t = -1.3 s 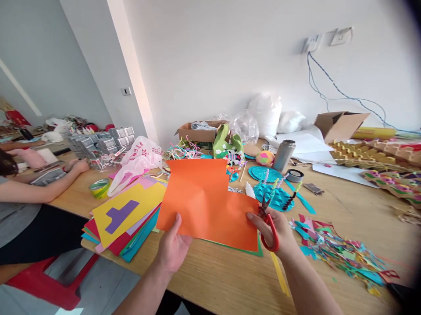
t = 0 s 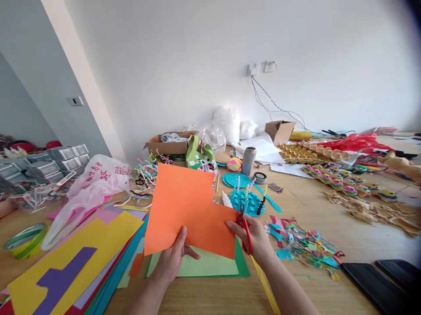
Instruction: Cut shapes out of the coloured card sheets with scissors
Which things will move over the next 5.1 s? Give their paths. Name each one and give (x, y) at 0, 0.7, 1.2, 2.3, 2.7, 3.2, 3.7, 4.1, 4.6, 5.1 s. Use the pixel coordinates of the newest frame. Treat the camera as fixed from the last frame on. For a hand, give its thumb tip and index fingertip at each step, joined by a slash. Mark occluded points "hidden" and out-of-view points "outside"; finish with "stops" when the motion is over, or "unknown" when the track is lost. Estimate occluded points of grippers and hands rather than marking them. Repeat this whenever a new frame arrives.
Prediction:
orange card sheet: (186, 213) (163, 201) (160, 204) stops
red-handled scissors: (244, 227) (230, 240) (226, 247) stops
left hand: (188, 228)/(185, 216) (176, 215)/(170, 202) (174, 216)/(163, 204) (177, 218)/(169, 206) stops
right hand: (227, 222)/(228, 225) (216, 224)/(217, 243) (209, 232)/(214, 254) stops

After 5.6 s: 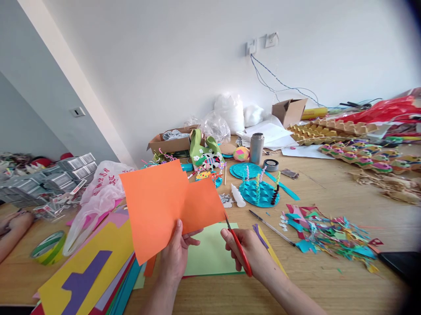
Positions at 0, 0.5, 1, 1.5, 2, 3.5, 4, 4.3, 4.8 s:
orange card sheet: (168, 206) (168, 205) (171, 205) (174, 205) stops
left hand: (185, 218)/(177, 205) (185, 217)/(177, 206) (190, 221)/(179, 207) (190, 221)/(183, 208) (191, 223)/(184, 209) stops

